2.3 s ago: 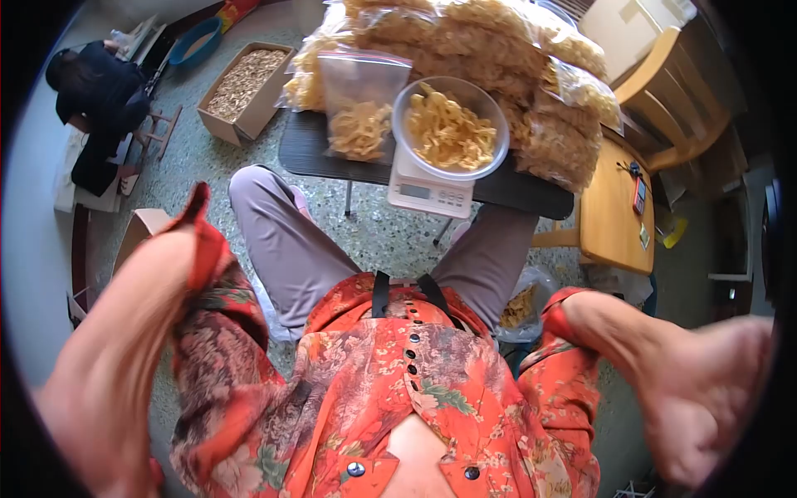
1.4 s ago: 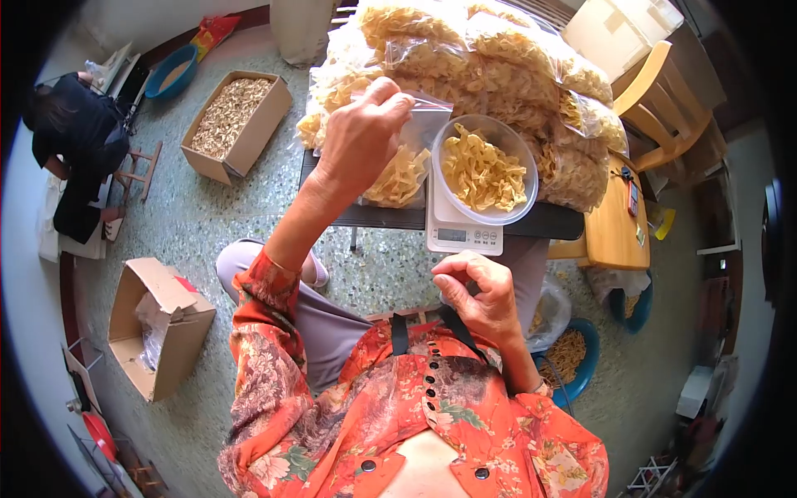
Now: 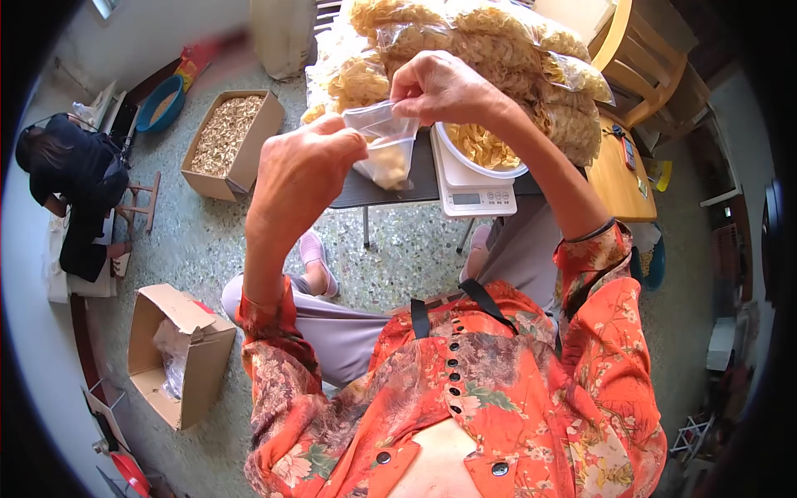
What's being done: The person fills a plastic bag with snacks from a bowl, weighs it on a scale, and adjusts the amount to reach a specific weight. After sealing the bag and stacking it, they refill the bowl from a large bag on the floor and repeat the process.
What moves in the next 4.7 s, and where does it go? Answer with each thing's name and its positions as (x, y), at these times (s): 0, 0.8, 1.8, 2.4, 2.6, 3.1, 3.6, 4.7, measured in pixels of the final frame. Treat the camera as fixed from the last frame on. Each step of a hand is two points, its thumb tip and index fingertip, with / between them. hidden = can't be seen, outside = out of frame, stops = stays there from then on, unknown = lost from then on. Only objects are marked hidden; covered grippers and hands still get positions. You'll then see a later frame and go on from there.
small clear zip bag of snacks: (384, 144) (368, 143) (381, 152) (385, 145) (383, 145) (374, 142) (375, 144) (406, 142)
pale yellow snack piece: hidden hidden hidden hidden hidden (495, 106) (507, 101) (515, 77)
left hand: (361, 153)/(356, 148) (394, 144)/(394, 137) (395, 146)/(395, 135) (405, 138)/(406, 127) (402, 137)/(403, 127) (408, 138)/(409, 131) (404, 136)/(408, 124) (406, 135)/(401, 127)
right hand: (399, 108)/(402, 103) (398, 101)/(401, 91) (508, 78)/(507, 73) (490, 121)/(489, 108) (490, 117)/(491, 110) (500, 102)/(501, 95) (503, 92)/(501, 81) (521, 67)/(518, 58)

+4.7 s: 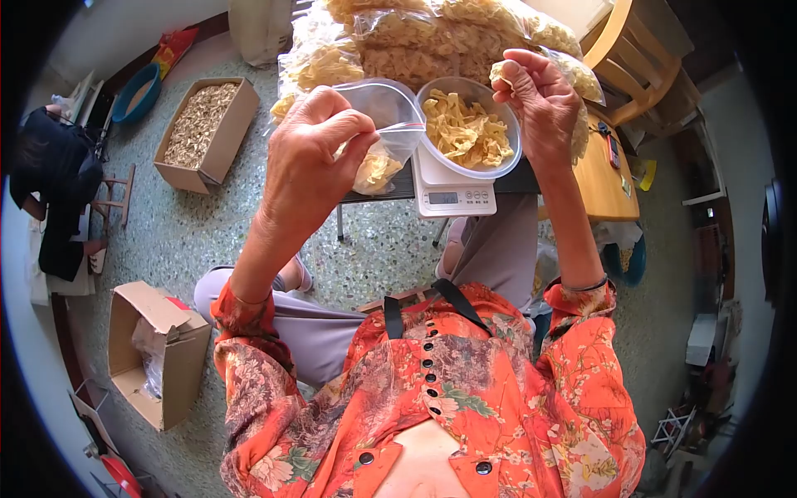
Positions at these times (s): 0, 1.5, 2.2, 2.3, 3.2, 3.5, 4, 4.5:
curled yellow snack piece: hidden (470, 96) (482, 73) (466, 63) hidden hidden hidden hidden
right hand: (507, 63)/(505, 53) (472, 83)/(473, 81) (497, 62)/(500, 56) (490, 54)/(493, 46) (456, 124)/(462, 123) (445, 122)/(455, 118) (478, 96)/(480, 97) (487, 92)/(483, 91)

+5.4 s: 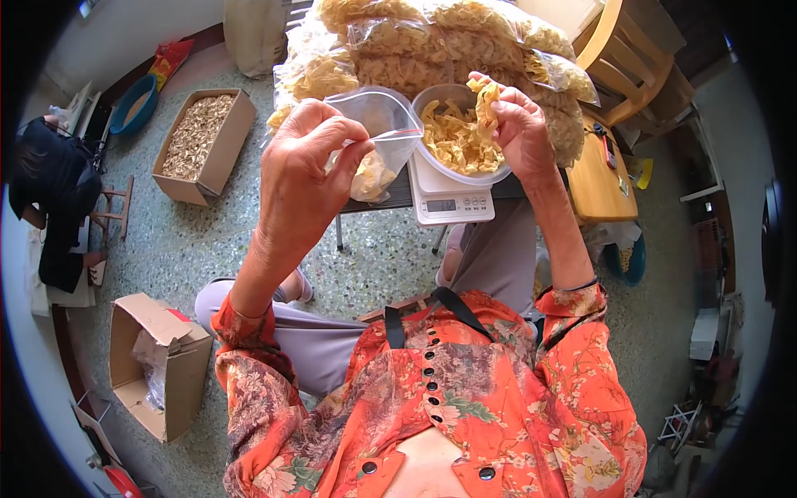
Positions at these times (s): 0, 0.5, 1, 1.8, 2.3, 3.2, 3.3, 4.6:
small clear zip bag of snacks: (377, 142) (371, 148) (368, 155) (373, 151) stops
curled yellow snack piece: hidden hidden hidden hidden (480, 87) (380, 91) (370, 128) hidden
right hand: (495, 103)/(493, 98) (485, 96)/(491, 95) (388, 102)/(391, 88) (466, 148)/(473, 146) (491, 98)/(492, 101) (403, 106)/(409, 99) (395, 120)/(402, 110) (478, 102)/(480, 104)

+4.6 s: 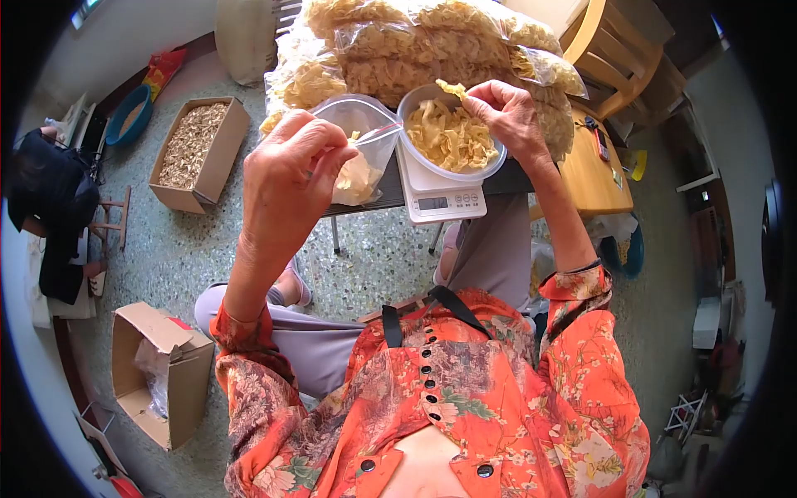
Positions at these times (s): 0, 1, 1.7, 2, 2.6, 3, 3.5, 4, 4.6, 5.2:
small clear zip bag of snacks: (360, 149) (352, 152) (352, 160) (351, 152) (345, 162) (340, 173) (329, 178) (319, 185) (311, 248) (367, 294)
thin yellow snack strip: hidden hidden (463, 120) (457, 92) hidden hidden hidden hidden hidden hidden
left hand: (347, 153)/(340, 143) (339, 149)/(334, 140) (341, 139)/(332, 134) (346, 140)/(337, 134) (334, 148)/(330, 137) (317, 176)/(321, 163) (317, 199)/(314, 171) (308, 198)/(302, 199) (310, 277)/(303, 272) (353, 322)/(357, 313)
right hand: (465, 99)/(468, 101) (457, 122)/(459, 113) (463, 122)/(469, 117) (468, 87)/(472, 84) (369, 171)/(357, 138) (361, 172)/(369, 158) (358, 153)/(356, 145) (327, 190)/(338, 175) (341, 260)/(340, 249) (385, 292)/(384, 282)

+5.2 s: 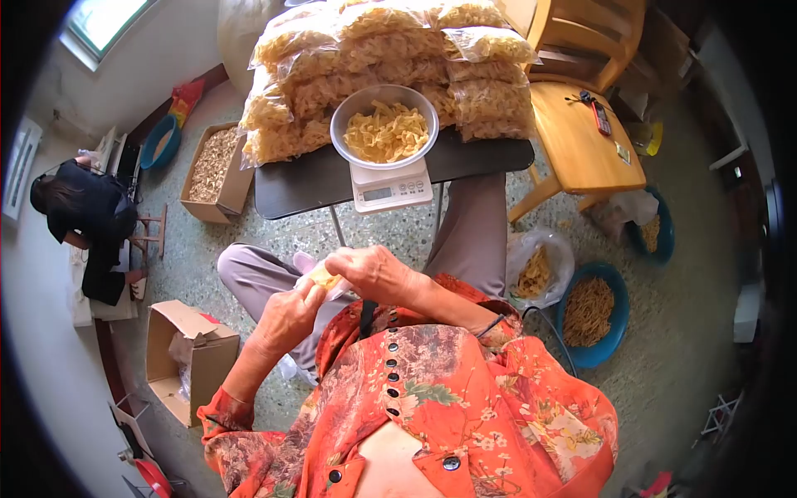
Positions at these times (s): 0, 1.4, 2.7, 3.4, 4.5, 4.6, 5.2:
small clear zip bag of snacks: (324, 279) (345, 303) (335, 289) (339, 297) (272, 214) (271, 206) (266, 189)
left hand: (316, 303)/(317, 296) (337, 316)/(334, 315) (325, 305)/(323, 306) (327, 312)/(325, 309) (252, 224)/(251, 218) (248, 205)/(248, 199) (248, 181)/(243, 173)
right hand: (339, 278)/(334, 268) (363, 304)/(359, 295) (349, 298)/(345, 298) (355, 297)/(352, 292) (270, 201)/(274, 191) (265, 181)/(268, 174) (269, 159)/(271, 153)

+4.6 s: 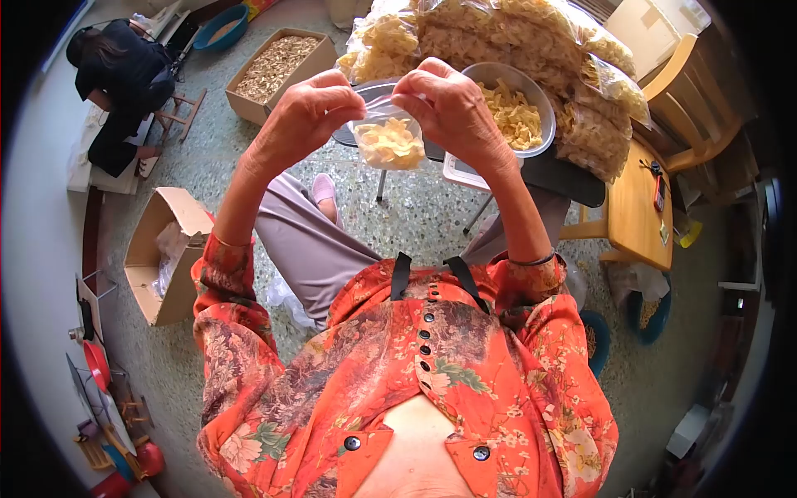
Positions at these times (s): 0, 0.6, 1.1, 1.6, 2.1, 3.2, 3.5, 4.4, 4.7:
small clear zip bag of snacks: (387, 128) (390, 109) (396, 93) (400, 94) (417, 96) (433, 90) (433, 92) stops
small yellow snack piece: hidden hidden hidden hidden hidden (525, 102) (540, 87) hidden hidden
left hand: (359, 115)/(362, 109) (372, 91)/(371, 79) (386, 68)/(390, 63) (382, 76)/(389, 74) (406, 81)/(412, 74) (423, 80)/(424, 71) (424, 80)/(427, 72) (427, 85)/(422, 78) (423, 83)/(420, 76)
right hand: (396, 100)/(402, 94) (410, 80)/(413, 75) (415, 69)/(421, 63) (408, 62)/(414, 65) (539, 94)/(540, 88) (521, 109)/(528, 103) (538, 87)/(544, 87) (446, 52)/(459, 61) (543, 102)/(545, 100)

